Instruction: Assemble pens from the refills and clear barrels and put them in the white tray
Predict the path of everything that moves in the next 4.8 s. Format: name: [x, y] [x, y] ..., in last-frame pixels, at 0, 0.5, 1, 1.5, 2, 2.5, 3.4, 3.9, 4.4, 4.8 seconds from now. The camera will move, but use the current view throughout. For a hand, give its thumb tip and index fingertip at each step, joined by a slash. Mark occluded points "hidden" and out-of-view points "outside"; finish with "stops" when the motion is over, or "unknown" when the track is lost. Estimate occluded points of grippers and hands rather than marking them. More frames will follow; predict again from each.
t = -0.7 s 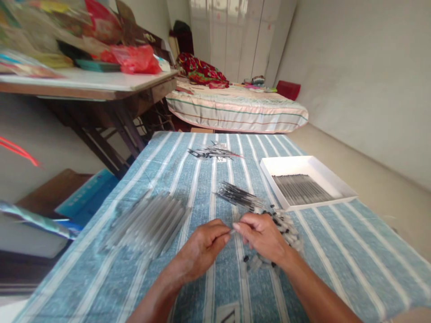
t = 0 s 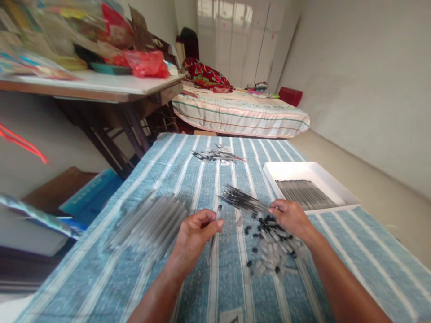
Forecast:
clear pen barrel: [216, 224] [210, 221] [204, 219] [210, 224] [208, 224] [207, 216] [318, 180] [317, 187] hidden hidden
translucent pen cap: hidden hidden [240, 228] [232, 241] [224, 239] [221, 229] hidden hidden hidden hidden
left hand: [224, 221]/[218, 227] [215, 213]/[211, 214] [202, 208]/[199, 212] [205, 211]/[203, 214] [205, 211]/[202, 215] [209, 208]/[205, 210] unknown
right hand: [269, 209]/[270, 215] [260, 226]/[260, 231] [243, 232]/[245, 239] [232, 244]/[240, 251] [225, 242]/[229, 253] [221, 234]/[226, 244] [323, 184]/[323, 187] [321, 189]/[322, 194] unknown

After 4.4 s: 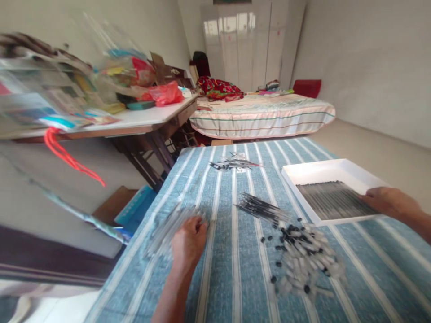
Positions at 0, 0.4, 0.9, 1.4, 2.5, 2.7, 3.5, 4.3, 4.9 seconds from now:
clear pen barrel: hidden [200, 224] [223, 232] [236, 239] [244, 243] [245, 244] [248, 244] [251, 253] [251, 253]
small black end plug: hidden hidden hidden hidden [251, 242] [252, 244] [258, 239] [261, 248] [264, 246]
left hand: [206, 223]/[206, 222] [214, 228]/[214, 233] [232, 229]/[233, 231] [244, 238]/[249, 232] [252, 247]/[250, 237] [255, 251]/[252, 239] [254, 249]/[259, 243] [257, 259]/[262, 258] [254, 261]/[259, 260]

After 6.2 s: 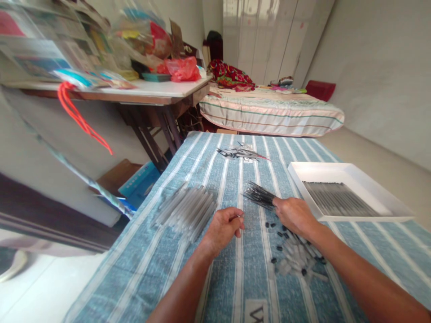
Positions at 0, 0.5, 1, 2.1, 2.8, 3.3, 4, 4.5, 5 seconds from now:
clear pen barrel: [236, 218] [242, 220] [247, 220] [253, 224] [252, 229] [254, 231] [254, 229] [255, 229] [256, 225]
black ink refill: [264, 202] [263, 213] [252, 219] hidden hidden hidden hidden hidden hidden
small black end plug: hidden hidden hidden [265, 220] [259, 227] [259, 230] hidden hidden hidden
left hand: [243, 221]/[245, 217] [248, 225]/[251, 221] [254, 225]/[255, 223] [257, 229]/[260, 221] [259, 235]/[260, 237] [259, 237]/[258, 236] [259, 238]/[257, 233] [262, 238]/[257, 231] [261, 235]/[262, 226]
right hand: [279, 207]/[278, 209] [287, 212]/[284, 215] [265, 221]/[256, 218] [268, 224]/[266, 221] [261, 229]/[260, 231] [261, 228]/[268, 241] [258, 224]/[267, 240] [260, 226]/[271, 238] [262, 218]/[273, 232]

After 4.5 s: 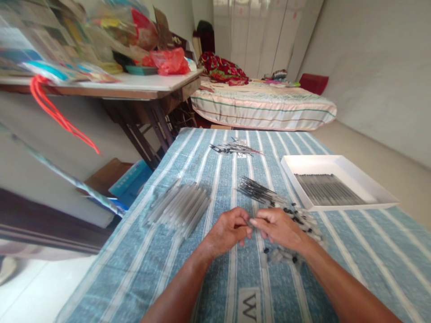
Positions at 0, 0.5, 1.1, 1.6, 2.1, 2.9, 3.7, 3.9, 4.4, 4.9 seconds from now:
clear pen barrel: [247, 223] [248, 219] [248, 215] [246, 208] [234, 209] [239, 212] [234, 211] [236, 213] [239, 215] [236, 211]
small black end plug: hidden hidden hidden [252, 197] [228, 187] [236, 193] [219, 188] [220, 189] [223, 192] [226, 187]
translucent pen cap: hidden hidden hidden hidden hidden [276, 225] [259, 244] [257, 241] [254, 234] [245, 232]
left hand: [254, 231]/[249, 225] [253, 228]/[254, 220] [248, 224]/[247, 223] [248, 218]/[240, 223] [240, 208]/[238, 205] [247, 215]/[245, 219] [238, 205]/[236, 208] [240, 207]/[238, 211] [244, 209]/[241, 213] [245, 208]/[242, 213]
right hand: [252, 219]/[263, 231] [254, 212]/[265, 225] [252, 203]/[263, 213] [263, 197]/[270, 206] [279, 225]/[275, 227] [278, 230]/[277, 231] [258, 247]/[258, 240] [256, 247]/[257, 241] [251, 238]/[252, 236] [244, 233]/[246, 241]

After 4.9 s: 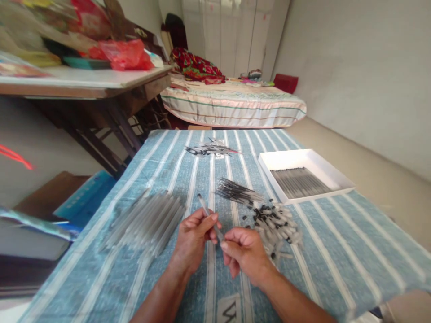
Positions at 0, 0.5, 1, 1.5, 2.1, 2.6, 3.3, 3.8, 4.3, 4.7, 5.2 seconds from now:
clear pen barrel: [211, 221] [226, 213] [287, 174] [284, 182] hidden hidden hidden hidden hidden hidden hidden
clear pen barrel: hidden hidden hidden hidden [167, 217] [185, 212] [204, 221] [211, 225] [216, 213] [214, 219] [218, 222]
black ink refill: hidden hidden hidden hidden hidden hidden [232, 204] [228, 215] hidden hidden hidden
small black end plug: [199, 196] [212, 193] [279, 164] hidden hidden hidden hidden hidden hidden hidden hidden
translucent pen cap: [222, 241] [236, 226] hidden hidden hidden hidden hidden hidden hidden hidden hidden
left hand: [220, 216]/[218, 221] [224, 213]/[224, 215] [188, 210]/[184, 209] [183, 216]/[181, 222] [182, 219]/[181, 224] [194, 220]/[197, 221] [209, 222]/[215, 218] [217, 229]/[222, 226] [216, 222]/[218, 215] [217, 223]/[219, 214] [221, 225]/[226, 216]
right hand: [220, 243]/[224, 251] [237, 226]/[239, 235] [290, 181]/[291, 189] [289, 186]/[289, 190] [290, 186]/[293, 193] [244, 208]/[246, 212] [250, 205]/[247, 209] [246, 208]/[245, 212] [245, 224]/[244, 225] [260, 243]/[265, 249] [258, 235]/[258, 234]

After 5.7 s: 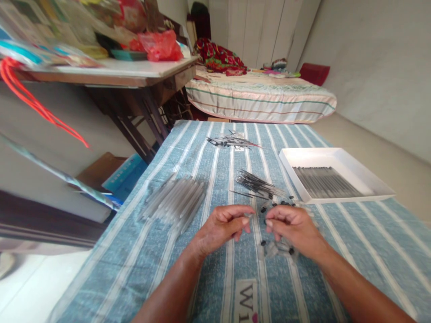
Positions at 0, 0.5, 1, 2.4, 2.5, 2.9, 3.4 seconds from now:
clear pen barrel: [245, 216] [248, 219] [248, 221] [251, 228] stops
small black end plug: [265, 221] [256, 215] [255, 218] hidden hidden hidden hidden
left hand: [250, 222]/[254, 214] [252, 224]/[257, 218] [252, 225]/[256, 224] [257, 234]/[255, 241] stops
right hand: [267, 223]/[267, 225] [261, 215]/[259, 215] [258, 219]/[256, 219] [259, 226]/[271, 244] [259, 228]/[268, 241] [260, 229]/[269, 241] [257, 226]/[266, 241]

